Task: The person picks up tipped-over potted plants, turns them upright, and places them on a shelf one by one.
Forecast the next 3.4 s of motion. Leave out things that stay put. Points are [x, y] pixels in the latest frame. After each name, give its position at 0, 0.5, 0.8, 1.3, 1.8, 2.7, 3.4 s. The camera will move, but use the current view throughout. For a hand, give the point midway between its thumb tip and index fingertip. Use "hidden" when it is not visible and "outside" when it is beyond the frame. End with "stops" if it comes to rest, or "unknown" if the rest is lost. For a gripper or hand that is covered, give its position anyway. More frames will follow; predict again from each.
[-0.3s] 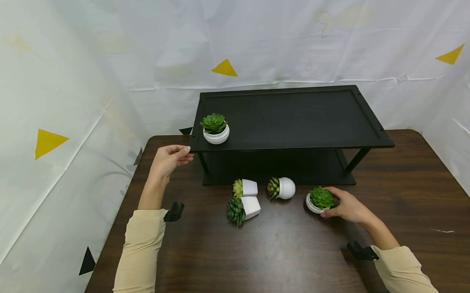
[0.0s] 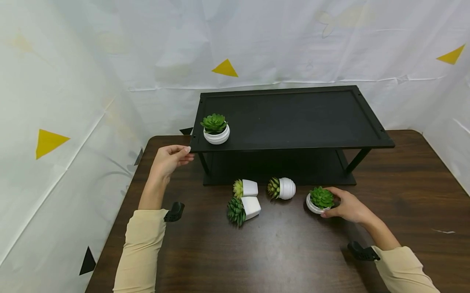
green succulent in round white pot: [319, 200] [321, 197] [324, 194] [323, 187] [317, 177] [306, 167] [293, 158]
right hand: [318, 199] [320, 195] [323, 193] [322, 187] [316, 178] [305, 169] [292, 162]

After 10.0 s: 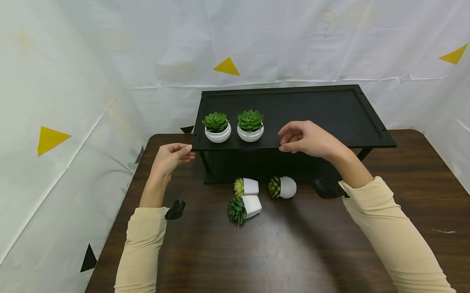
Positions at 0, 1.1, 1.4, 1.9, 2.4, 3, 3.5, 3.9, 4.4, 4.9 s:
right hand: [279, 142] [294, 163] [297, 171] [295, 180] [293, 182] [288, 182] [286, 182] [284, 183] [287, 184] [289, 186]

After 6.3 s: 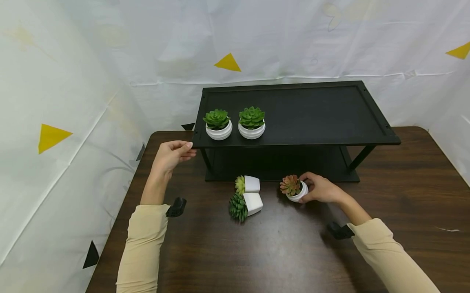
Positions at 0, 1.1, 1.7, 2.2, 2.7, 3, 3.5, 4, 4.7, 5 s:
pink succulent in round white pot: [294, 188] [301, 193] [298, 193] [298, 193] [297, 193] [300, 193] [302, 193] [308, 190] [310, 181] [308, 176]
right hand: [297, 189] [303, 193] [299, 193] [298, 194] [298, 194] [300, 196] [302, 195] [307, 194] [309, 186] [308, 181]

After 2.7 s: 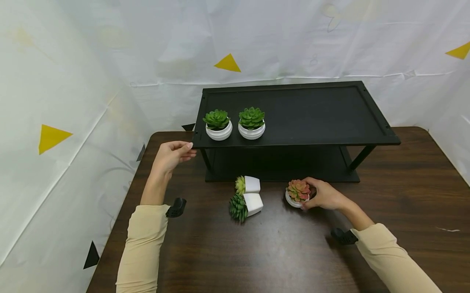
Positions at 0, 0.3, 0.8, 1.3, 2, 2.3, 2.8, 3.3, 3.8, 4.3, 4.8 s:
pink succulent in round white pot: [297, 193] [300, 194] [302, 193] [308, 190] [310, 181] [308, 176] [307, 163] [304, 150] [301, 139] [300, 132] [297, 127]
right hand: [298, 194] [300, 196] [303, 196] [308, 194] [309, 187] [308, 182] [307, 169] [304, 157] [302, 146] [302, 139] [297, 134]

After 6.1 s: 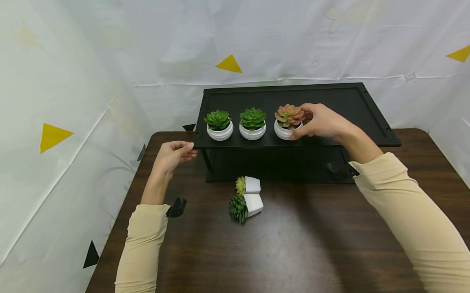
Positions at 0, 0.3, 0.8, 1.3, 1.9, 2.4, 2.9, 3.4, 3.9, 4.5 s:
right hand: [289, 128] [289, 127] [289, 128] [291, 128] [298, 129] [302, 133] [305, 137] [306, 144] [303, 151] [294, 164]

